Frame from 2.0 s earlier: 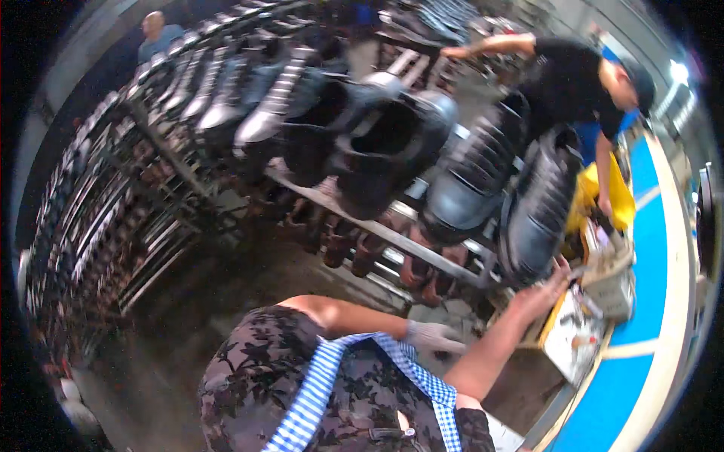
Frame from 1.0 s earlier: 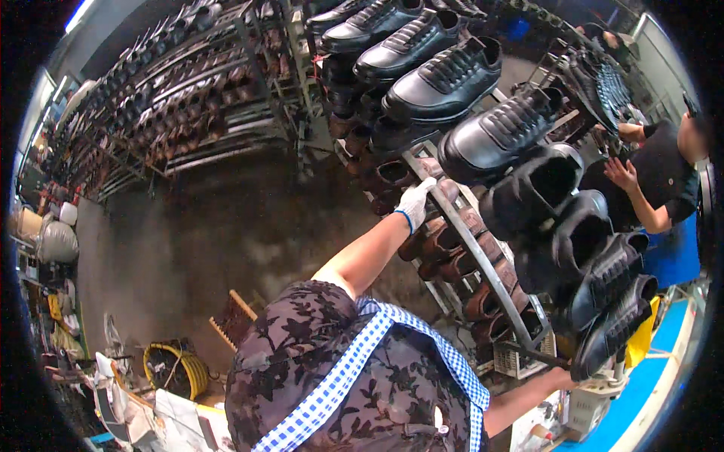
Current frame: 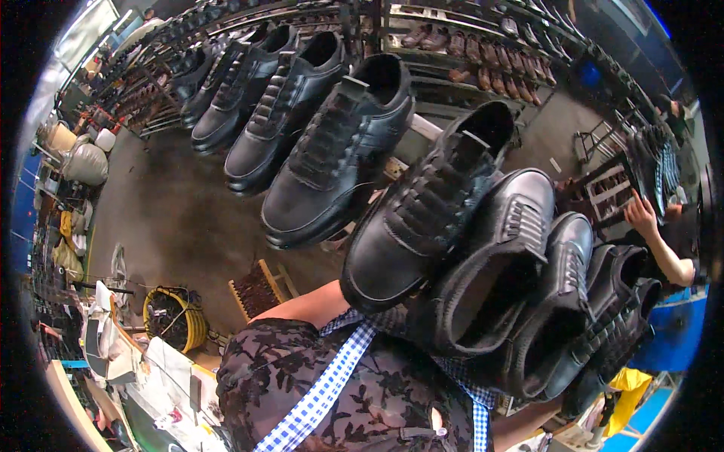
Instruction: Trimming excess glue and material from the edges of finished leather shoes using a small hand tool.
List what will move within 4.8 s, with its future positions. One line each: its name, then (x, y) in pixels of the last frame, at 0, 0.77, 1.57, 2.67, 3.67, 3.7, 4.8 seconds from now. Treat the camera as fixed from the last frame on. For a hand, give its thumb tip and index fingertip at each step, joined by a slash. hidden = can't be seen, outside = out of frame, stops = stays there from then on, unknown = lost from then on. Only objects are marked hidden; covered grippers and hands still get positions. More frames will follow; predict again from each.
metal rack loaded with shoes: (396, 215) (296, 188) (249, 136) (263, 135) (243, 134) stops
black leather shoe: (549, 305) (307, 142) (238, 80) (263, 92) (216, 53) (214, 54) (254, 107)
black leather shoe: (486, 266) (235, 131) (186, 91) (195, 71) (181, 61) stops
left hand: (385, 251)/(390, 248) (235, 188)/(239, 178) (203, 158)/(192, 150) (191, 97)/(177, 78) (217, 89)/(211, 70) (218, 89)/(211, 72) (239, 134)/(221, 110)
right hand: (582, 387)/(590, 381) (487, 224)/(488, 211) (395, 80)/(386, 82) (419, 87)/(409, 88) (349, 106)/(347, 105) (333, 112)/(333, 110) (299, 150)/(282, 158)

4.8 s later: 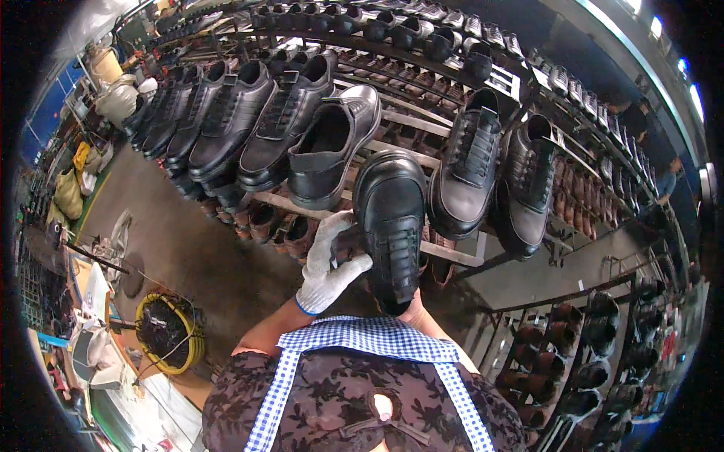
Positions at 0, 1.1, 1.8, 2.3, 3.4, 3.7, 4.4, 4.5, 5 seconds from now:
black leather shoe: (390, 226) (405, 184) stops
black leather shoe: (331, 145) (331, 177) (309, 267) (285, 301) (290, 312) (292, 311) (294, 311) stops
small trimming knife: hidden hidden hidden (338, 258) (334, 268) (334, 268) (333, 271) (344, 279) (344, 319)
left hand: (365, 262)/(349, 217) (356, 294)/(345, 286) (301, 251)/(274, 216) (297, 281)/(276, 249) (312, 296)/(288, 258) (310, 294)/(289, 259) (313, 302)/(292, 264) (313, 303)/(294, 265) (316, 307)/(298, 268)
right hand: (403, 266)/(379, 265) (374, 243)/(328, 257) (352, 282)/(339, 282) (357, 272)/(345, 258) (362, 271)/(344, 261) (362, 272)/(344, 263) (350, 279)/(339, 261) (344, 290)/(331, 268) (330, 307)/(309, 289)

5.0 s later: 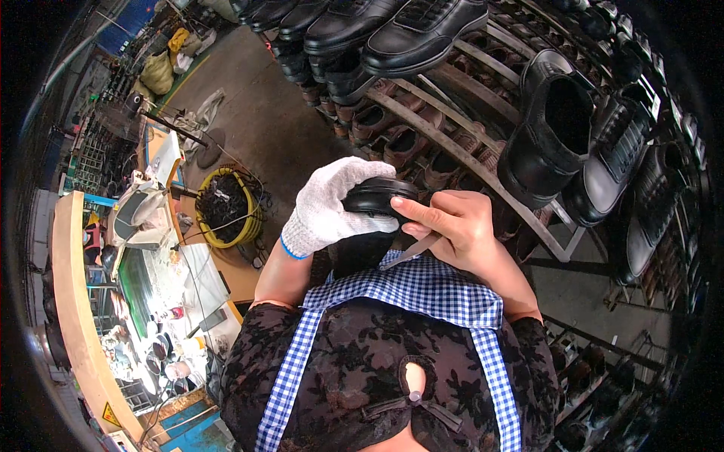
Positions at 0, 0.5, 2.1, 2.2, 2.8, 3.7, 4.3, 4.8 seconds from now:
black leather shoe: (372, 220) (370, 220) (365, 225) (365, 225) (363, 225) stops
small trimming knife: (416, 249) (473, 211) (426, 254) (419, 257) (444, 235) (447, 231) (418, 208) (413, 210)
left hand: (390, 224)/(388, 174) (387, 231)/(385, 177) (384, 234)/(388, 180) (383, 234)/(388, 180) (381, 237)/(381, 184) stops
right hand: (405, 229)/(393, 200) (431, 205)/(420, 190) (407, 228)/(396, 205) (406, 228)/(394, 205) (424, 223)/(422, 193) (420, 228)/(419, 190) (439, 226)/(431, 199) (438, 225)/(428, 202)

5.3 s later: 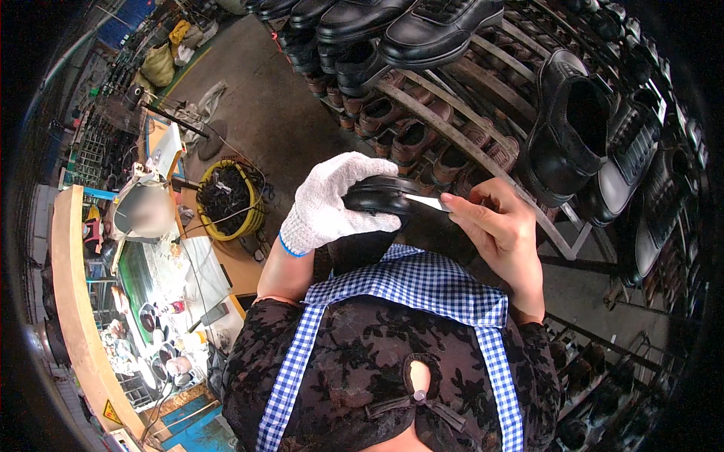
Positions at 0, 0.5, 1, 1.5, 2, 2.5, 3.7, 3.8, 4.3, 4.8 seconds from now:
black leather shoe: (373, 219) (375, 217) (375, 218) (379, 215) (381, 214) (384, 218) (364, 136) (390, 110) (510, 67) (482, 82)
small trimming knife: (431, 202) (433, 198) (427, 241) (433, 244) (487, 267) (476, 269) (439, 187) (441, 195) (457, 195) (470, 195)
left hand: (394, 231)/(391, 178) (393, 226)/(391, 174) (394, 228)/(395, 175) (398, 228)/(399, 175) (399, 230)/(398, 176) (401, 230)/(402, 177) (326, 62)/(334, 41) (356, 8)/(366, 3) (507, 40)/outside (411, 166)/(410, 142)
right hand: (455, 218)/(449, 194) (452, 222)/(443, 197) (422, 223)/(414, 199) (424, 220)/(413, 194) (438, 227)/(431, 198) (429, 234)/(420, 196) (430, 207)/(414, 180) (443, 211)/(414, 189) (495, 152)/(450, 125) (447, 202)/(435, 196)

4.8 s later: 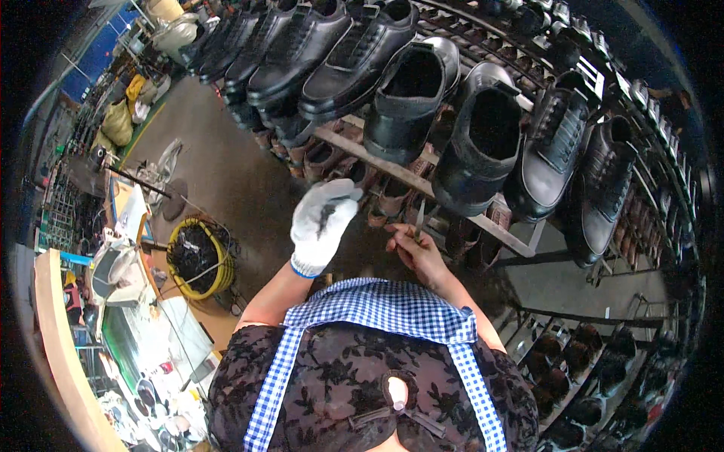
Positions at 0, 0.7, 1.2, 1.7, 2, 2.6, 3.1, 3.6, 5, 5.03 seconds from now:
small trimming knife: (420, 220) (448, 247) (417, 250) (374, 233) (316, 244) (279, 264) (230, 379) (252, 403) outside outside
stained white rag: hidden hidden hidden hidden (225, 431) (225, 431) (225, 431) (233, 419) outside outside
left hand: (353, 207)/(348, 184) (375, 240)/(380, 229) (344, 233)/(348, 224) (320, 296)/(322, 287) (290, 349)/(288, 340) (308, 357)/(306, 352) (354, 382)/(352, 377) (296, 375)/(299, 373) outside outside
right hand: (398, 232)/(386, 228) (437, 250)/(413, 247) (401, 259)/(384, 256) (364, 252)/(359, 252) (317, 265)/(313, 265) (290, 274)/(289, 272) (245, 379)/(238, 380) (243, 396)/(242, 399) outside outside

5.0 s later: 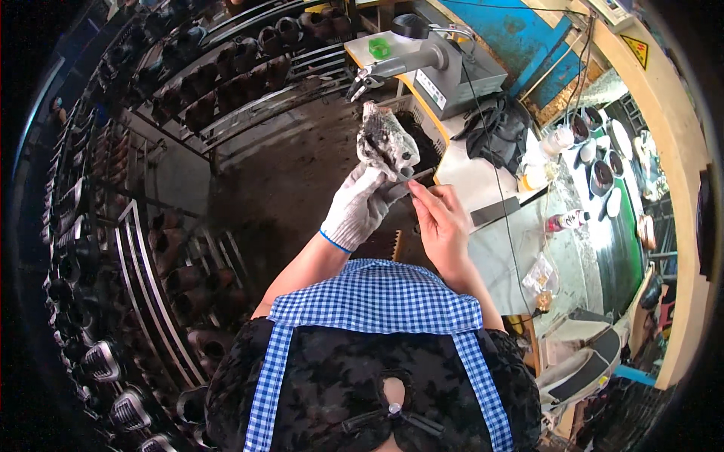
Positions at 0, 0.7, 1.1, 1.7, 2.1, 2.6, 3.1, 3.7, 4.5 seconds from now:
small trimming knife: (416, 177) (457, 216) (481, 237) (416, 222) (284, 258) (244, 304) (242, 284) (225, 301) (286, 276)
stained white rag: (386, 141) (421, 155) (469, 167) stops
left hand: (378, 170)/(386, 158) (418, 156)/(421, 155) (450, 181)/(453, 187) (341, 266)/(342, 268) (242, 310)/(242, 302) (213, 348)/(209, 342) (242, 355)/(238, 349) (212, 343)/(190, 341) (217, 336)/(210, 331)
right hand: (417, 201)/(413, 183) (462, 243)/(467, 224) (480, 259)/(485, 245) (411, 241)/(420, 245) (290, 277)/(298, 278) (243, 311)/(255, 318) (248, 294)/(258, 304) (232, 306)/(238, 303) (287, 282)/(301, 281)

